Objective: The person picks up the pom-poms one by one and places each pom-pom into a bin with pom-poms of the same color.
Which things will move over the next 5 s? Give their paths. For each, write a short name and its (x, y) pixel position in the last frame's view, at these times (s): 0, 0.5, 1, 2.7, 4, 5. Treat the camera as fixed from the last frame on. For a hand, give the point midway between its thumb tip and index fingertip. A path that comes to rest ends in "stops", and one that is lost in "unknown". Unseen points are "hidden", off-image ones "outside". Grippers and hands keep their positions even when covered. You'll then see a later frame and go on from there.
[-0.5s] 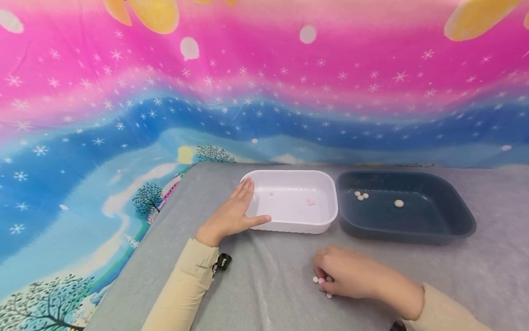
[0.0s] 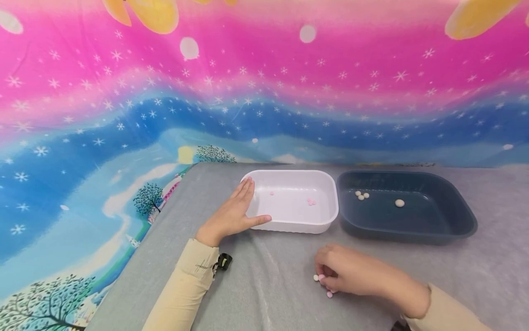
small pink pom-pom: (322, 277) (324, 275) (323, 273) (322, 255) (319, 234) (317, 217)
right hand: (325, 282) (329, 281) (326, 278) (324, 260) (322, 238) (319, 222)

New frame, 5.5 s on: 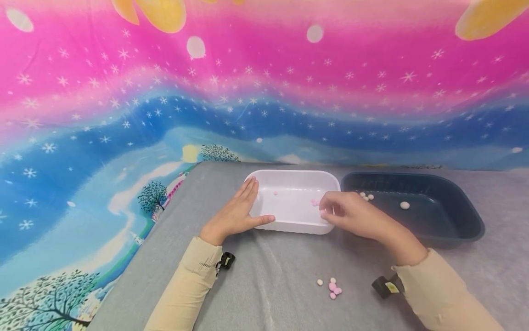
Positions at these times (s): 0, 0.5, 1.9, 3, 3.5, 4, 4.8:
right hand: (325, 216) (325, 211) (328, 204) (336, 218) (339, 233) (343, 249) (340, 275)

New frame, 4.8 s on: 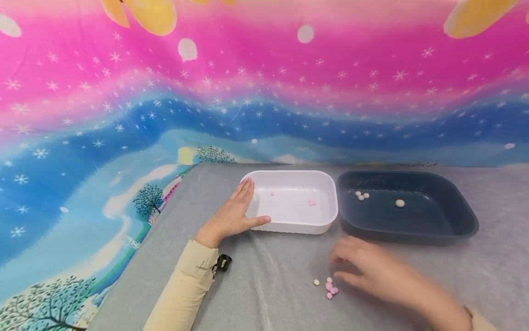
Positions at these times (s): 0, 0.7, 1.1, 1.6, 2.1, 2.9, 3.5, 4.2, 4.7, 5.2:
right hand: (335, 274) (335, 291) (335, 293) (339, 298) (340, 301) (339, 291) (341, 291) (346, 291) (346, 292) (344, 287)

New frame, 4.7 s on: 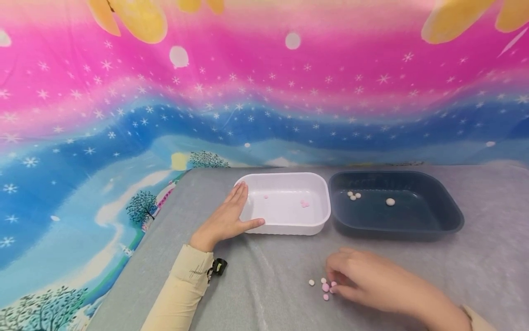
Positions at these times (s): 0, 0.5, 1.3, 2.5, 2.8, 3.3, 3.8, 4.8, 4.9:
small pink pom-pom: (334, 284) (332, 278) (327, 257) (316, 222) (314, 216) (312, 208) (312, 205) hidden hidden
right hand: (339, 290) (336, 285) (330, 262) (318, 225) (317, 221) (313, 213) (313, 209) (319, 203) (320, 204)

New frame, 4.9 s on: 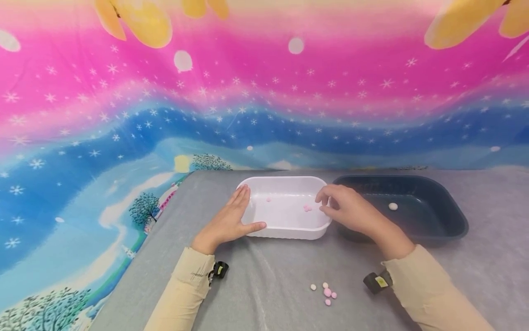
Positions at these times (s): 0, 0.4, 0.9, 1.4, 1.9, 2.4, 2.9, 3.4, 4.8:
right hand: (322, 207) (329, 209) (334, 221) (337, 242) (338, 263) (337, 283) (339, 292) (335, 299) (339, 300)

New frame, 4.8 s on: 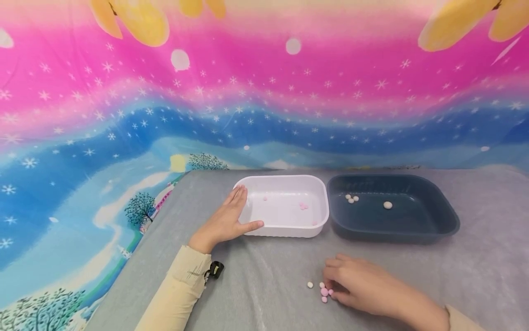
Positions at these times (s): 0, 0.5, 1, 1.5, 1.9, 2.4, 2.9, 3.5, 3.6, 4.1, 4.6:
small pink pom-pom: (331, 292) (330, 288) (331, 285) (328, 281) (325, 278) (320, 269) (312, 258) (308, 246) (307, 243) (304, 232) (304, 220)
large pink pom-pom: (324, 291) (325, 290) (327, 288) (326, 285) (327, 285) (338, 296) stops
right hand: (335, 297) (335, 295) (337, 290) (333, 287) (333, 285) (326, 276) (315, 265) (309, 253) (309, 251) (305, 239) (304, 226)

